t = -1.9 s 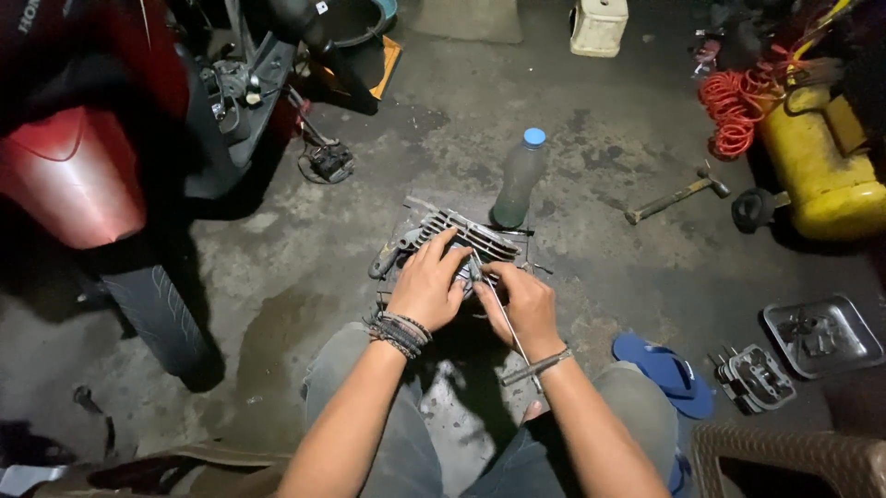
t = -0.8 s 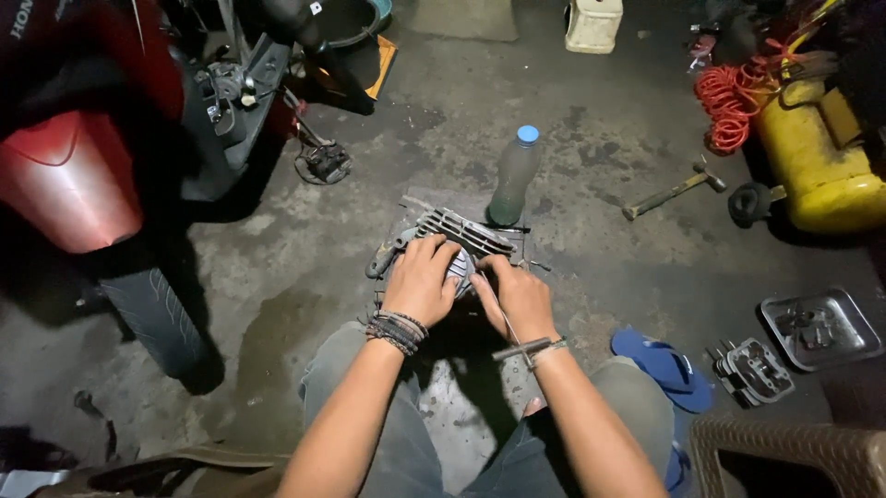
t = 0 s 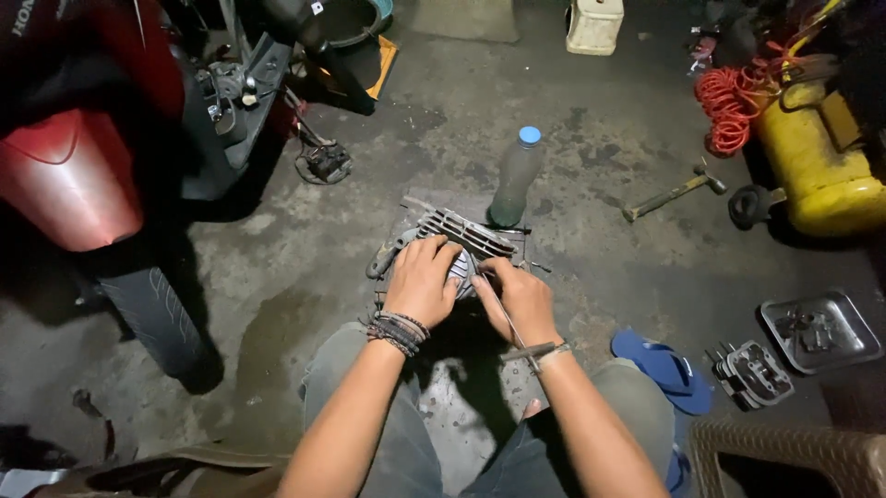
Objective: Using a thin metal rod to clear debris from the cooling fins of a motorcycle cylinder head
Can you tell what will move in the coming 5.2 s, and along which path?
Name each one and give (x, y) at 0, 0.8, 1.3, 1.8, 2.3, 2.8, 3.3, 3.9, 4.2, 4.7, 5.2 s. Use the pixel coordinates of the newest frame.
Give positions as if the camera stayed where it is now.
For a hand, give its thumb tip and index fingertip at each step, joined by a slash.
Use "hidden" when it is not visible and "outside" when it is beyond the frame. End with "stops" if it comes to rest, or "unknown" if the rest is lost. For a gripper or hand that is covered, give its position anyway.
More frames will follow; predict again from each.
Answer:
left hand: (453, 282)/(457, 249) (455, 282)/(458, 248) (454, 281)/(456, 248) (454, 283)/(458, 249) (452, 282)/(457, 249) (454, 282)/(457, 248) (452, 282)/(456, 249) (454, 280)/(456, 249) (453, 278)/(457, 247) (454, 280)/(450, 218) (452, 278)/(458, 232)

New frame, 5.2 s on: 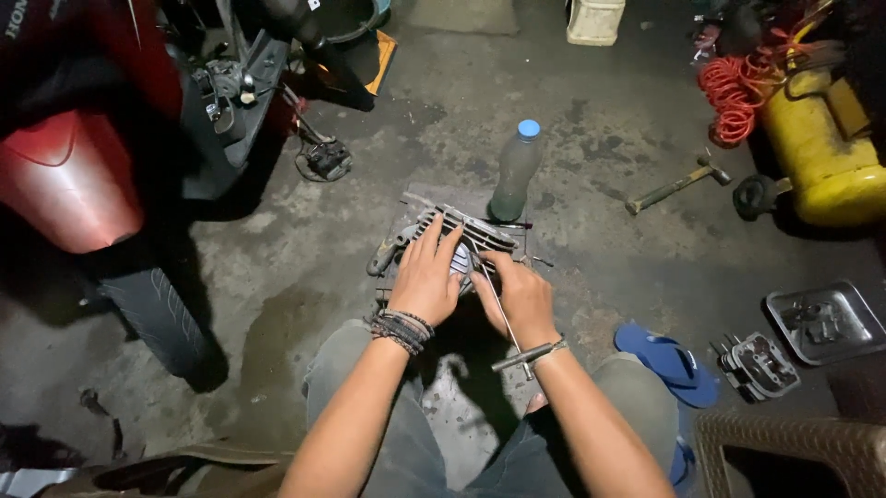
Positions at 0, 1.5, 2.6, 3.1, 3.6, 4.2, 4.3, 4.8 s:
left hand: (454, 273)/(459, 227) (457, 278)/(456, 253) (462, 278)/(456, 241) (460, 274)/(459, 234) (461, 274)/(458, 230) (460, 274)/(452, 213) (462, 274)/(459, 221) (462, 273)/(451, 212)

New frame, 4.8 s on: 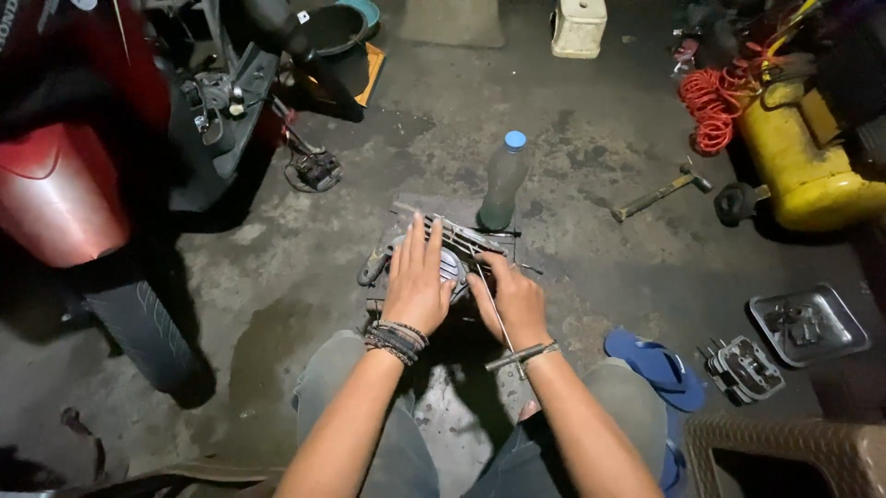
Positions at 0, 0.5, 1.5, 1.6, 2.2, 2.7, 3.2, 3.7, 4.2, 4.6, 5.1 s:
thin metal T-handle rod: (498, 318) (500, 327) (502, 328) (504, 340) (505, 326) (500, 315) (497, 323) (497, 322) (498, 327) (502, 327) (497, 321)

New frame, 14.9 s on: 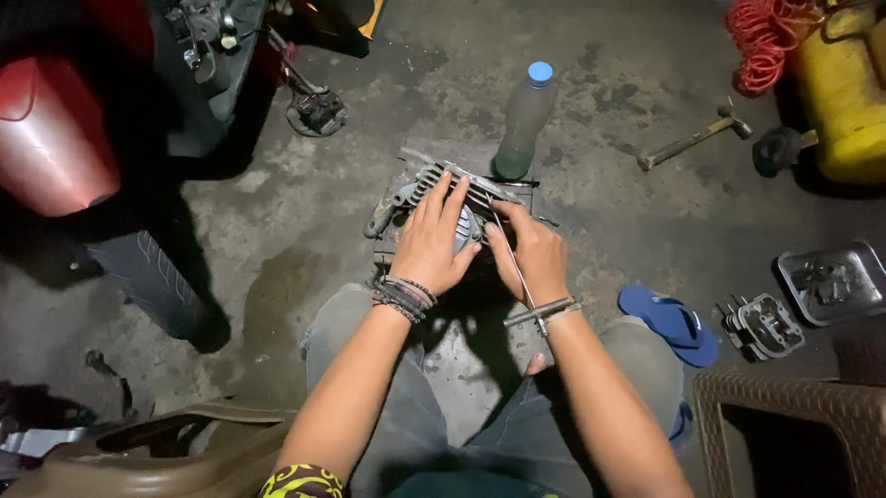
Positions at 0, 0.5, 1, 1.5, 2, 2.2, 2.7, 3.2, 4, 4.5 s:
thin metal T-handle rod: (518, 271) (566, 271) (557, 267) (574, 248) (580, 241) (577, 246) (584, 240) (583, 245) (586, 239) (578, 248)
right hand: (493, 231)/(496, 207) (525, 223)/(516, 216) (518, 215)/(513, 208) (522, 206)/(516, 205) (523, 204)/(519, 211) (520, 205)/(517, 212) (529, 203)/(525, 211) (526, 204)/(523, 213) (528, 201)/(524, 212) (523, 208)/(519, 214)

